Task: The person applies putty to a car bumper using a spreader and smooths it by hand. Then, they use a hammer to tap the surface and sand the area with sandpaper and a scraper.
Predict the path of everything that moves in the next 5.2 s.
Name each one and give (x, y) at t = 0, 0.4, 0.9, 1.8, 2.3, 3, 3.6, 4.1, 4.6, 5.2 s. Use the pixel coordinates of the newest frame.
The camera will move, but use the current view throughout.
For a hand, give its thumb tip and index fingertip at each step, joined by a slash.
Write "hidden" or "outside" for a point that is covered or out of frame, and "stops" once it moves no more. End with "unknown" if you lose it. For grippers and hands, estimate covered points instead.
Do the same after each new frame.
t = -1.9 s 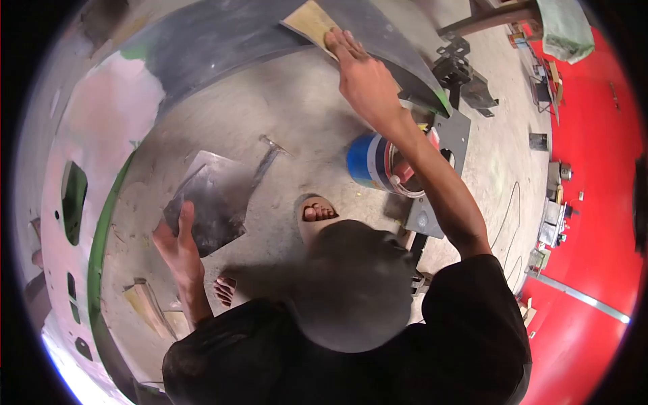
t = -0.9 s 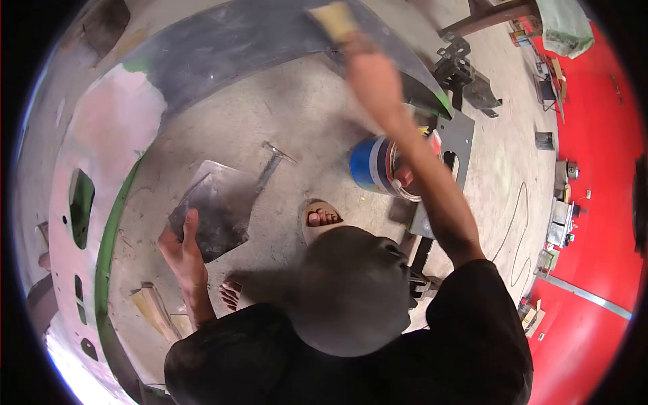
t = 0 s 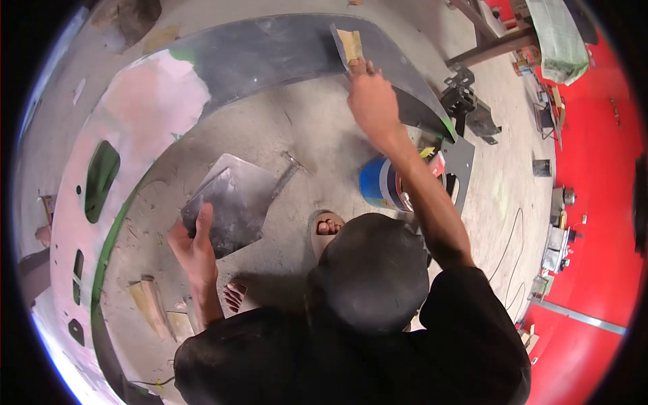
yellow sanding block with sandpaper: (350, 51) (347, 50) (347, 49) (355, 51) (364, 52) (370, 52) (396, 56) (336, 55) (388, 57) (376, 50)
stack of metal putty scraper plates: (229, 205) (212, 212) (207, 204) (215, 200) (225, 203) (219, 211) (210, 219) (211, 217) (208, 222) (206, 216)
left hand: (198, 199)/(200, 194) (184, 219)/(180, 211) (182, 211)/(175, 206) (190, 202)/(194, 202) (204, 203)/(209, 211) (197, 216)/(196, 211) (187, 225)/(181, 212) (189, 222)/(181, 210) (180, 228)/(177, 219) (180, 225)/(181, 221)
right hand: (362, 77)/(361, 65) (368, 79)/(367, 67) (366, 79)/(366, 64) (379, 81)/(367, 54) (383, 78)/(374, 59) (378, 73)/(376, 66) (393, 81)/(394, 76) (348, 78)/(350, 69) (385, 78)/(388, 75) (384, 75)/(379, 62)

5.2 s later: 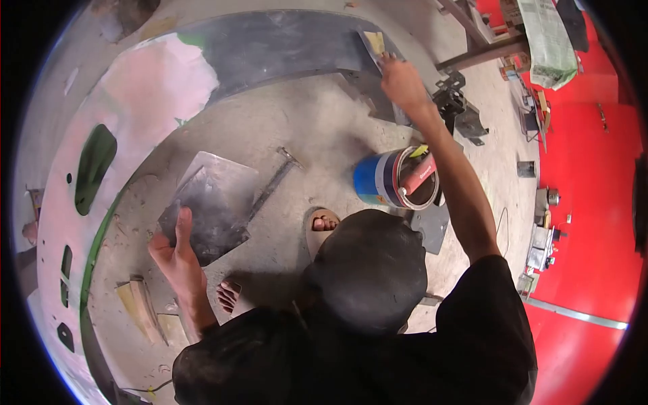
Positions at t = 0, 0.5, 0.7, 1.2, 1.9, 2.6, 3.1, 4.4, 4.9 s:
yellow sanding block with sandpaper: (377, 51) (380, 53) (362, 59) (361, 60) (354, 54) (329, 138) (326, 150) stops
stack of metal putty scraper plates: (209, 207) (206, 202) (209, 198) (203, 204) (201, 209) (195, 230) (209, 222) (211, 235) (194, 265)
left hand: (181, 216)/(181, 212) (179, 211)/(179, 226) (184, 206)/(184, 216) (175, 213)/(175, 212) (172, 220)/(167, 217) (175, 226)/(167, 220) (198, 212)/(188, 213) (193, 238)/(193, 245) (177, 264)/(180, 270)
right hand: (386, 75)/(380, 62) (388, 77)/(385, 70) (380, 81)/(374, 74) (373, 83)/(368, 71) (371, 80)/(372, 76) (326, 152)/(349, 119) (319, 47)/(328, 20) (204, 69)/(196, 34) (369, 37)/(396, 36)

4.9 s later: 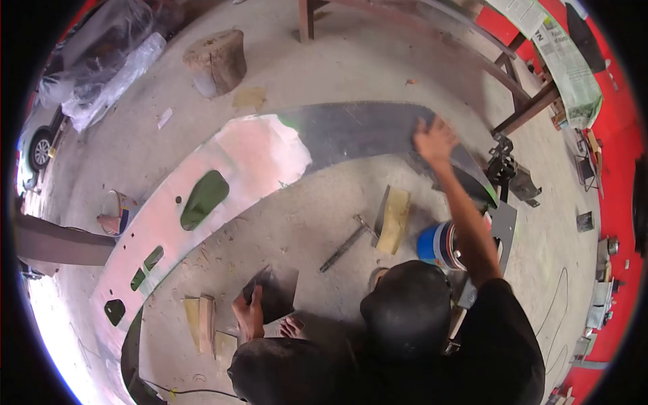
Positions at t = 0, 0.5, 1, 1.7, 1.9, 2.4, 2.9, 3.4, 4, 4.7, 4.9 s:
stack of metal putty scraper plates: (271, 293) (283, 290) (285, 292) (289, 287) stops
body hammer: (345, 246) (345, 246) (345, 246) (345, 246) (345, 246) (345, 246) (330, 214) (328, 162) (322, 169) (328, 169) (310, 164)
left hand: (258, 288)/(258, 293) (272, 288)/(271, 289) (272, 292)/(271, 292) (280, 282)/(276, 282) (280, 289)/(270, 282) (348, 261)/(346, 248) (336, 230)/(339, 234) (336, 188)/(333, 186) (335, 190)/(329, 193) (333, 192)/(325, 195) (329, 198)/(323, 206)
right hand: (423, 121)/(444, 117) (318, 172)/(307, 139) (437, 125)/(441, 113) (349, 162)/(339, 168) (349, 153)/(345, 161) (353, 158)/(345, 164) (403, 154)/(377, 157) (392, 156)/(361, 159) (396, 154)/(362, 157) stops

